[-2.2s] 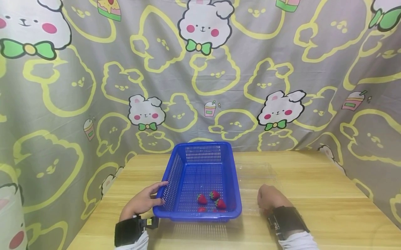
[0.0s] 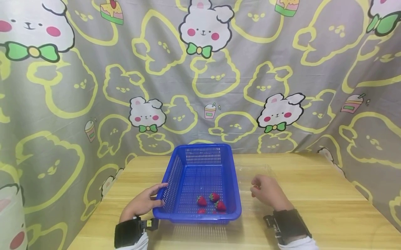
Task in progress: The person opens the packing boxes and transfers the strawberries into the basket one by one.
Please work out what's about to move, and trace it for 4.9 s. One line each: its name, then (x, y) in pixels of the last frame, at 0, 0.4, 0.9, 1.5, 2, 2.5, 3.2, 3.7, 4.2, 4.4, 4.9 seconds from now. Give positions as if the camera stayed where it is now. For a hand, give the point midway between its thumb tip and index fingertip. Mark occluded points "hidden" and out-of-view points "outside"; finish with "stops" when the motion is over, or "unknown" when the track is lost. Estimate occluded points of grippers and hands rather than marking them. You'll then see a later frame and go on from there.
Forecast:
red strawberry: (256, 187) (255, 186) (254, 186) (252, 184) (250, 185) (246, 185) (241, 186) (235, 187) (230, 188) (228, 192) (223, 204)
right hand: (254, 190) (253, 189) (250, 187) (248, 185) (246, 186) (241, 186) (236, 187) (231, 187) (226, 188) (226, 189) (232, 184)

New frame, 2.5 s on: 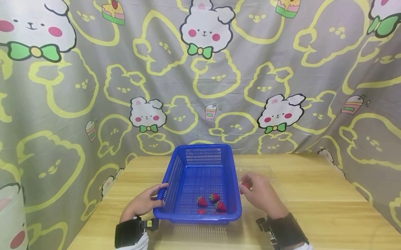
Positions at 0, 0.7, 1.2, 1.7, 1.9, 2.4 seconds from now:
red strawberry: (246, 185) (241, 187) (236, 188) (231, 188) (229, 193) (223, 205)
right hand: (242, 186) (236, 187) (231, 188) (226, 189) (226, 189) (233, 184)

